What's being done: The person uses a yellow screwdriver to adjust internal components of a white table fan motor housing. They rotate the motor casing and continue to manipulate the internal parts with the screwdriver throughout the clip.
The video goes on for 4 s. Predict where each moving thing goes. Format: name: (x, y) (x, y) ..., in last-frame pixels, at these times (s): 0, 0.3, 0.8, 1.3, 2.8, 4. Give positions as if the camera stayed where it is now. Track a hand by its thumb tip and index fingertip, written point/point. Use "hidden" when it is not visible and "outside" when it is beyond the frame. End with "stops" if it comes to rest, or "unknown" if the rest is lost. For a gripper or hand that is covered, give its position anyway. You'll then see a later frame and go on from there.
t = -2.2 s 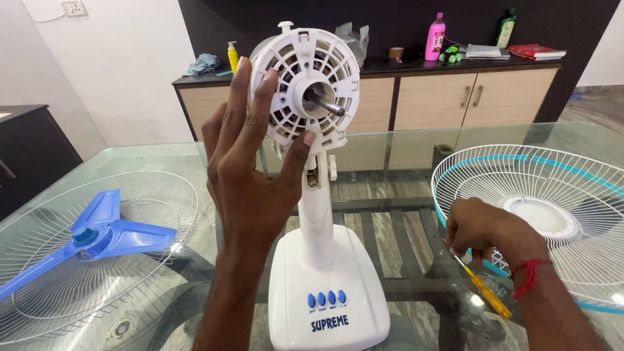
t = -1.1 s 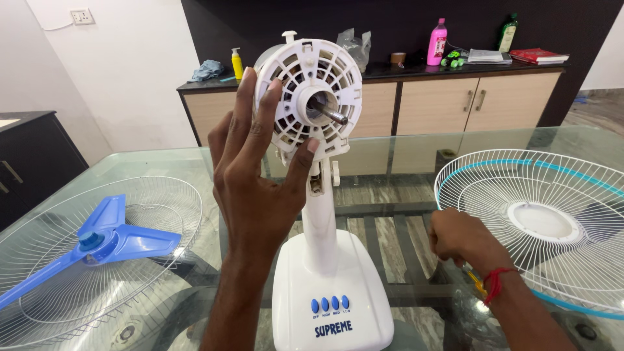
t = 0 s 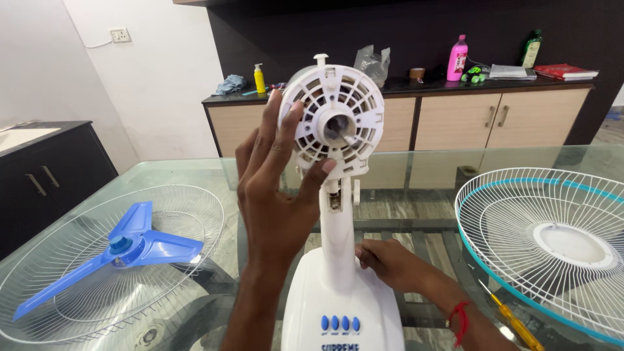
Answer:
left hand: (337, 163)/(297, 108) (335, 163)/(295, 107) (329, 157)/(302, 111) (324, 157)/(307, 112) (352, 165)/(308, 116) (349, 166)/(309, 115)
right hand: (357, 252)/(362, 261) (361, 250)/(368, 258) (403, 202)/(408, 205) (397, 141)/(389, 139) (381, 141)/(387, 124) (382, 142)/(387, 127)

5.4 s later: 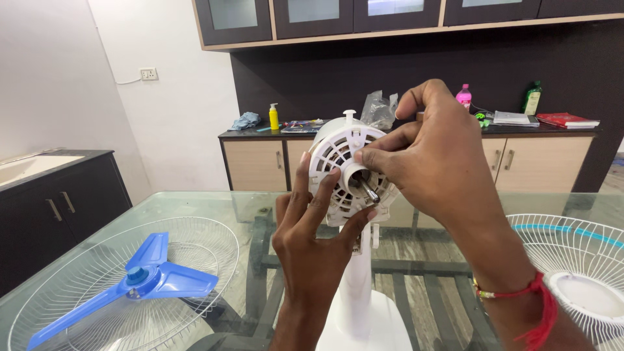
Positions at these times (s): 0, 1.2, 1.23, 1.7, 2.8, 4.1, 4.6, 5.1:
yellow screwdriver: outside outside outside outside (466, 308) (399, 194) (401, 207) (394, 217)
right hand: (362, 149)/(398, 118) (439, 258)/(468, 262) (443, 266)/(469, 270) outside (482, 335)/(444, 275) (401, 191)/(409, 166) (410, 206)/(418, 180) (393, 210)/(407, 187)

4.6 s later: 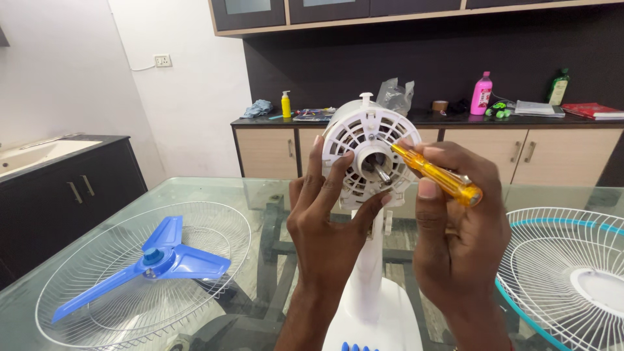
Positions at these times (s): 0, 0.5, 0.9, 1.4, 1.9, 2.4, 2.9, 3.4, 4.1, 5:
yellow screwdriver: (430, 171) (421, 181) (421, 180) (410, 169) (405, 158) (403, 159) (410, 164) (412, 166) (405, 156) (400, 160)
right hand: (428, 186)/(437, 160) (409, 190)/(425, 166) (409, 188)/(424, 164) (402, 181)/(432, 167) (403, 179)/(422, 159) (399, 189)/(418, 167) (396, 195)/(416, 180) (394, 200)/(413, 184) (382, 203)/(408, 196) (384, 213)/(396, 212)

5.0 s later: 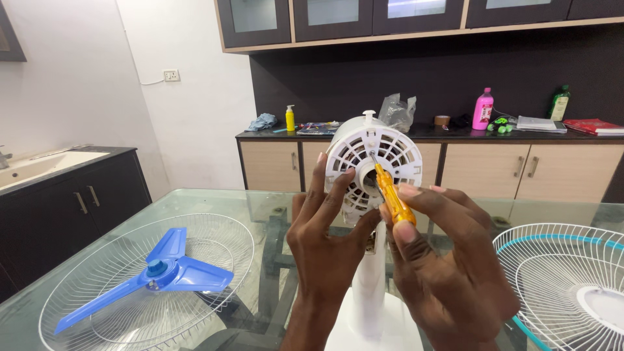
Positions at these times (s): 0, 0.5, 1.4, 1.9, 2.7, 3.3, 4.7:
yellow screwdriver: (392, 195) (403, 189) (402, 188) (398, 191) (400, 192) (396, 190) (402, 191)
left hand: (380, 216)/(352, 170) (382, 214)/(352, 171) (382, 210)/(339, 154) (381, 211)/(342, 156) (380, 213)/(354, 158) stops
right hand: (384, 231)/(395, 231) (398, 210)/(420, 213) (394, 209)/(423, 207) (392, 215)/(418, 216) (396, 215)/(420, 222) (389, 219)/(415, 221) (396, 214)/(423, 217)

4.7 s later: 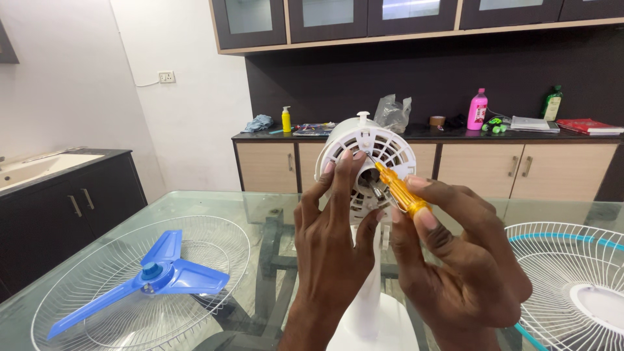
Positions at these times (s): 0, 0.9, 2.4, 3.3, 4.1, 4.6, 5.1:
yellow screwdriver: (400, 190) (396, 191) (397, 189) (404, 181) (403, 176) (400, 182) (405, 182)
left hand: (379, 213)/(352, 157) (381, 212)/(352, 157) (381, 214)/(357, 158) (381, 212)/(338, 155) stops
right hand: (394, 214)/(420, 216) (391, 214)/(414, 217) (393, 218)/(419, 224) (406, 207)/(423, 206) (407, 201)/(422, 191) (400, 207)/(420, 200) (405, 203)/(431, 209)

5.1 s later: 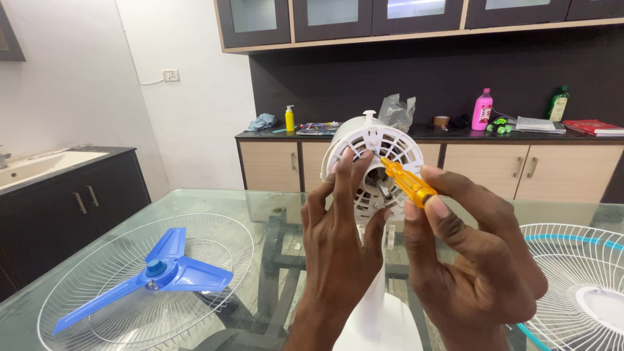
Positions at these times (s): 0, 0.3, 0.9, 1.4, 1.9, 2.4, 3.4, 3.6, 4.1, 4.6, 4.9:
yellow screwdriver: (408, 181) (412, 182) (413, 182) (410, 185) (412, 182) (411, 183) (410, 183) (411, 188) (410, 186) (404, 195) (417, 176)
left hand: (386, 211)/(344, 153) (383, 211)/(346, 154) (380, 210)/(345, 154) (381, 209)/(344, 155) (379, 210)/(348, 155) (380, 210)/(345, 155) (378, 211)/(349, 155) (378, 211)/(346, 156) (379, 212)/(350, 156) (380, 212)/(358, 158) (378, 212)/(358, 160)
right hand: (407, 202)/(434, 209) (414, 205)/(442, 214) (413, 207)/(440, 218) (412, 205)/(435, 210) (417, 200)/(439, 204) (411, 201)/(432, 207) (409, 198)/(434, 211) (412, 204)/(439, 226) (425, 220)/(445, 241) (429, 218)/(434, 217) (433, 204)/(416, 180)

